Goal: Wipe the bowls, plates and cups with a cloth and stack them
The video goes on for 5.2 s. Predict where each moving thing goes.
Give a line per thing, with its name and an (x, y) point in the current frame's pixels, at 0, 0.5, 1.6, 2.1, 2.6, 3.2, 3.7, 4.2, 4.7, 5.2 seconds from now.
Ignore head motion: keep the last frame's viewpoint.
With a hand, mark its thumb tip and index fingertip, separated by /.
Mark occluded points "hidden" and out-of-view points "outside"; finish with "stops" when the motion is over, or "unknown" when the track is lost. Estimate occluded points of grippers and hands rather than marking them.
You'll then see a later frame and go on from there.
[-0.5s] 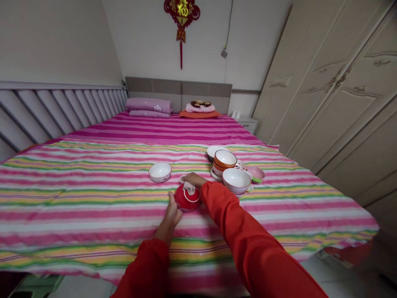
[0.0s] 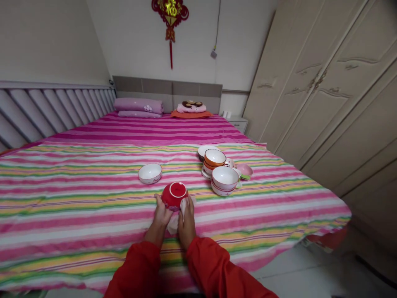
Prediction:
red bowl with white inside: (175, 196) (176, 197) (226, 169) (226, 172) stops
white bowl with red foot ring: (150, 174) (150, 174) (150, 174) (150, 174) (150, 174) (150, 173) (168, 185) (181, 192) stops
pale pink wiping cloth: (178, 215) (195, 209) (197, 200) (196, 206) (196, 207) (196, 207) (197, 209) (196, 200) (187, 199) (178, 198)
left hand: (157, 194)/(171, 186) (166, 193)/(169, 186) (233, 181)/(228, 180) (234, 184)/(230, 183) (205, 164)/(204, 160) (151, 176)/(144, 173) (167, 188)/(165, 183) (173, 193)/(172, 189) stops
right hand: (182, 212)/(185, 198) (198, 210)/(191, 197) (195, 210)/(192, 198) (196, 210)/(192, 198) (197, 211)/(192, 199) (198, 210)/(192, 198) (199, 209)/(196, 194) (197, 196)/(195, 186) (185, 207)/(178, 201) (176, 208)/(168, 200)

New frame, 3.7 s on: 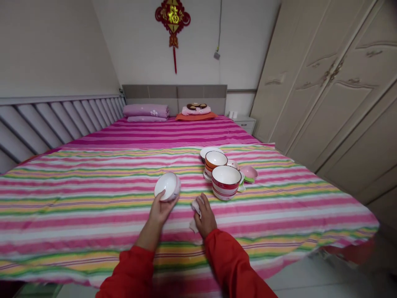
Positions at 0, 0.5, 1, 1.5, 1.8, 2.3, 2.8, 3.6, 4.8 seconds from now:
white bowl with red foot ring: (167, 188) (180, 195) (182, 196) (181, 193) (183, 194) (183, 195) (183, 195) (180, 202) (178, 202)
pale pink wiping cloth: (196, 213) (194, 203) (187, 202) (177, 201) (185, 201) (187, 203) (187, 204) (194, 206) (175, 197)
left hand: (166, 191)/(166, 186) (172, 196)/(173, 191) (176, 196)/(174, 189) (173, 196)/(175, 191) (176, 197)/(174, 188) (177, 196)/(176, 190) (178, 197)/(177, 194) (167, 195)/(175, 192) (164, 192)/(176, 189)
right hand: (199, 212)/(196, 197) (195, 199)/(194, 189) (184, 210)/(178, 204) (175, 211)/(168, 203) (181, 209)/(178, 207) (186, 207)/(180, 205) (185, 210)/(178, 208) (191, 185)/(192, 196) (176, 183)/(173, 185)

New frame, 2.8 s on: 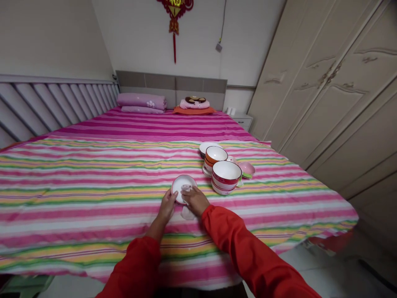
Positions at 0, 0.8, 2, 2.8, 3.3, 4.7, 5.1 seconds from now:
white bowl with red foot ring: (184, 189) (179, 195) (176, 195) (180, 191) (178, 194) (182, 190) (175, 195)
pale pink wiping cloth: (187, 197) (194, 200) (175, 191) (165, 192) (181, 189) (164, 194) (172, 187)
left hand: (178, 190)/(177, 188) (167, 188)/(174, 186) (164, 185)/(176, 182) (165, 188)/(173, 184) (165, 186)/(176, 182) (166, 191)/(173, 185) (165, 186)/(175, 181)
right hand: (185, 204)/(178, 201) (192, 178)/(192, 190) (177, 176)/(173, 179) (167, 208)/(159, 201) (181, 174)/(178, 179) (168, 208)/(163, 200) (174, 176)/(173, 180)

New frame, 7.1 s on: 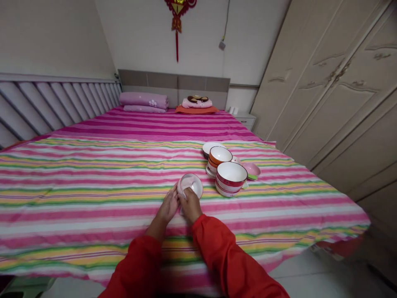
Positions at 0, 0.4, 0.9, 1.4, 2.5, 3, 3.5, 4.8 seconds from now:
white bowl with red foot ring: (190, 188) (185, 194) (187, 190) (187, 190) (172, 192) (175, 189) (179, 190) (228, 167)
pale pink wiping cloth: (187, 185) (180, 195) (183, 188) (185, 188) (198, 192) (200, 193) (201, 197) (206, 197)
left hand: (172, 188)/(178, 181) (178, 191)/(179, 185) (178, 190)/(179, 182) (180, 192)/(179, 183) (171, 195)/(165, 185) (173, 191)/(171, 183) (175, 190)/(173, 183) (221, 160)/(217, 156)
right hand: (180, 193)/(177, 191) (182, 204)/(180, 202) (177, 207)/(175, 193) (178, 208)/(176, 196) (201, 206)/(197, 194) (201, 206)/(197, 195) (201, 205)/(197, 195) (198, 205)/(196, 196)

